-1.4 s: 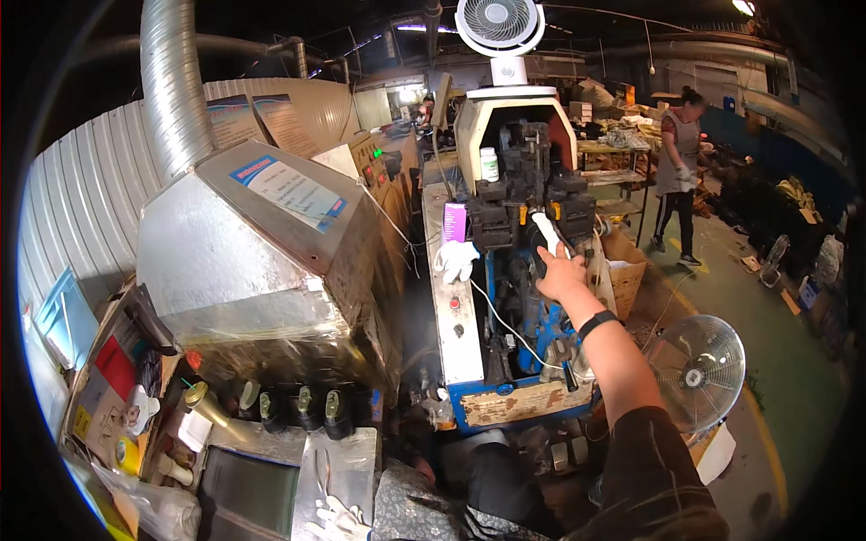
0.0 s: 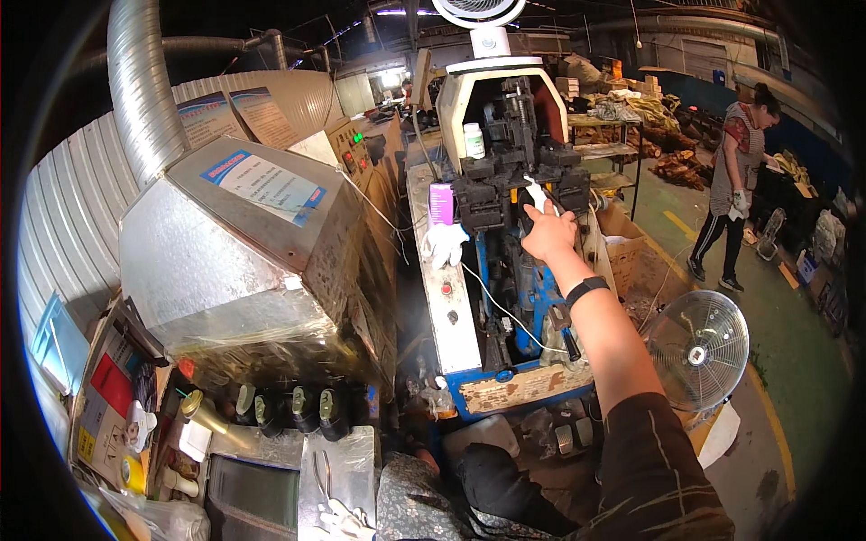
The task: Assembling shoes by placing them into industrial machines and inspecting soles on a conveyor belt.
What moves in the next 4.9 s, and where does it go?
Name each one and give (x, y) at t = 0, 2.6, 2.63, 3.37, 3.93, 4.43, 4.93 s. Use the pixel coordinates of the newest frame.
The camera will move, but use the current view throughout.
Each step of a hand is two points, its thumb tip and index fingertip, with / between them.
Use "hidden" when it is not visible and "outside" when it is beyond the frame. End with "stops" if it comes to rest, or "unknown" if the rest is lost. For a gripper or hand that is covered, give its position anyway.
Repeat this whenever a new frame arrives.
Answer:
black shoe on a green last: (544, 210) (541, 237) (541, 237) (465, 390) outside hidden hidden
left hand: outside (477, 534)/(473, 532) (476, 534)/(471, 532) (422, 523)/(428, 512) outside (250, 405)/(258, 395) unknown
right hand: (536, 241)/(529, 208) (545, 286)/(553, 241) (546, 286)/(553, 242) (488, 470)/(500, 426) (446, 526)/(416, 515) (539, 498)/(537, 489) (559, 498)/(567, 474)

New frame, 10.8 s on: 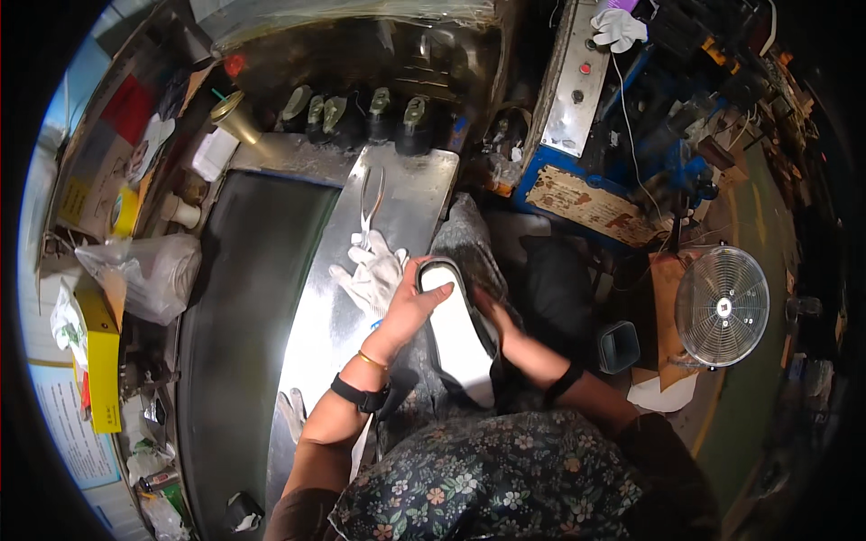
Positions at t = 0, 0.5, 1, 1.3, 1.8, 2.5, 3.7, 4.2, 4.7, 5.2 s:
black shoe on a green last: (457, 329) (476, 311) (480, 323) (451, 322) (454, 339) (702, 167) (732, 98) (729, 77) hidden hidden
black shoe on a green last: (244, 513) (244, 513) (244, 513) (244, 513) (244, 513) (244, 513) (244, 513) (244, 513) (244, 513) (234, 475)
left hand: (450, 288)/(438, 261) (459, 275)/(446, 254) (418, 259)/(434, 249) (412, 258)/(398, 276) (422, 304)/(411, 304) (472, 339)/(471, 321) (480, 344)/(478, 333) (485, 354)/(482, 347) (293, 416)/(281, 412) (233, 443)/(211, 445)
right hand: (483, 280)/(458, 289) (467, 289)/(476, 282) (465, 312)/(472, 288) (433, 307)/(464, 281) (444, 302)/(464, 278) (661, 234)/(677, 184) (703, 111)/(718, 91) (706, 83)/(718, 69) unknown

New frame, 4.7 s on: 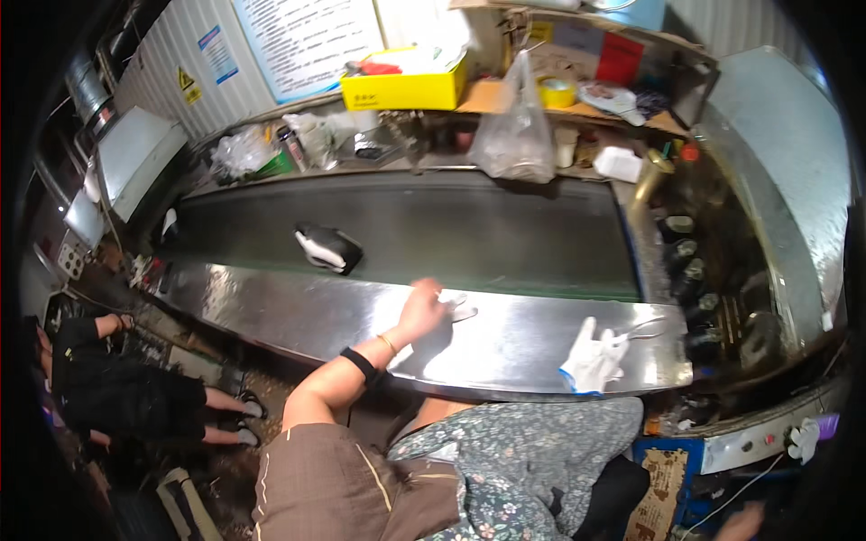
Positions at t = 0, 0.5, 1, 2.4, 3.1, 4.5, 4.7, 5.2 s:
black shoe on a green last: (327, 249) (343, 236) (386, 228) (592, 454) (588, 453) (573, 336) (561, 346) (565, 364)
left hand: (442, 308)/(442, 294) (378, 240)/(367, 215) (385, 257)/(361, 244) (610, 426)/(621, 407) (608, 427)/(617, 406) (534, 355)/(537, 331) (502, 390)/(524, 368) (556, 454)/(566, 438)

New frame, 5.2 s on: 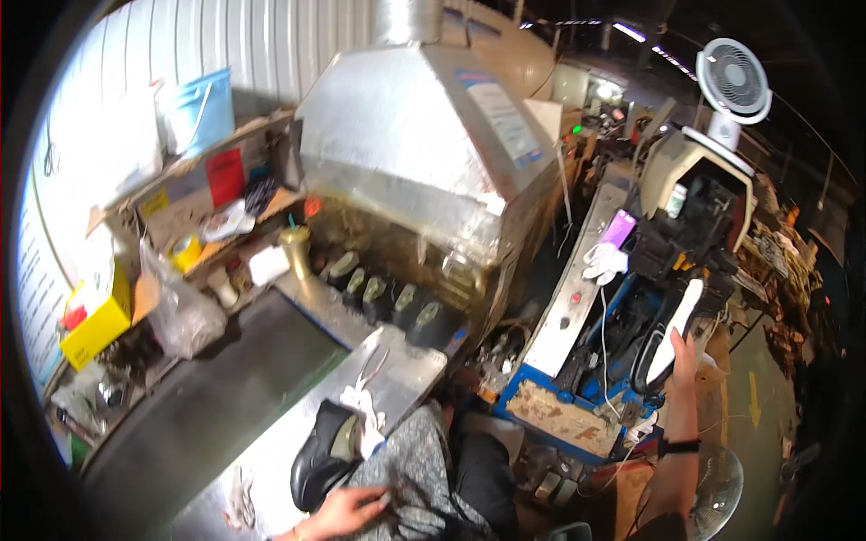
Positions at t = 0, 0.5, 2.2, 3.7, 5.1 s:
black shoe on a green last: (671, 334) (458, 484) (412, 300) (434, 314) (434, 314)
black shoe on a green last: (326, 453) (326, 453) (326, 453) (326, 453) (350, 430)
left hand: (387, 510)/(384, 494) (415, 517)/(423, 464) (316, 415)/(307, 398) (259, 514)/(230, 492) (328, 441)/(347, 431)
right hand: (672, 334)/(673, 323) (525, 495)/(481, 455) (406, 319)/(431, 293) (393, 447)/(391, 441) (368, 457)/(366, 433)

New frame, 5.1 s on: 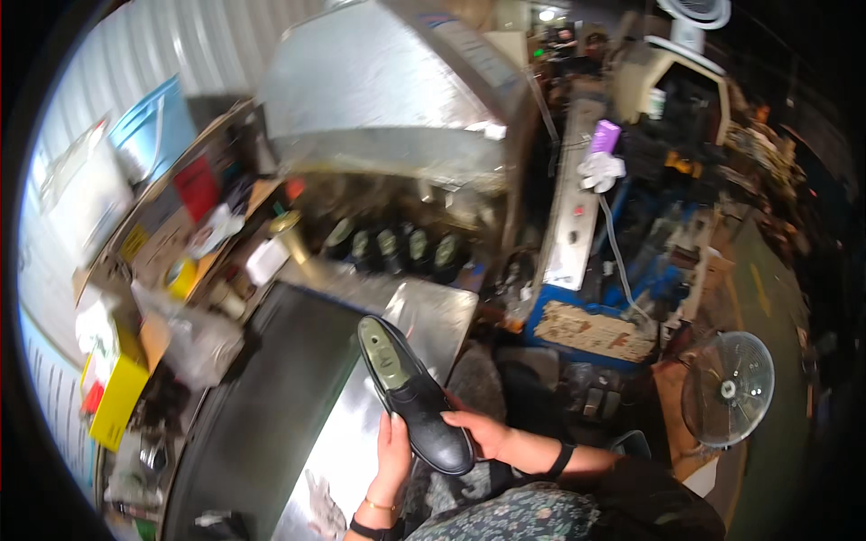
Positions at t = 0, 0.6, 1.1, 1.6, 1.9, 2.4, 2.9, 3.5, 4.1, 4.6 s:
black shoe on a green last: (413, 395) (551, 332) (700, 202) (690, 209) (691, 210) (685, 186) hidden hidden hidden hidden
black shoe on a green last: (219, 525) (219, 525) (219, 525) (219, 525) (219, 525) (219, 525) (219, 525) (225, 507) (223, 467) (330, 427)
left hand: (395, 414)/(408, 398) (551, 371)/(530, 335) (467, 463)/(468, 451) (468, 455)/(469, 447) (469, 455)/(469, 447) (468, 455)/(467, 447) (431, 450)/(427, 438) (225, 506)/(226, 532) (261, 490)/(234, 492) (320, 500)/(344, 459)
right hand: (442, 415)/(427, 392) (555, 414)/(583, 346) (693, 244)/(704, 210) (673, 250)/(685, 218) (674, 250)/(685, 218) (674, 216)/(681, 187) (677, 213)/(682, 184) (567, 386)/(564, 376) (566, 383)/(562, 369) (450, 377)/(449, 329)

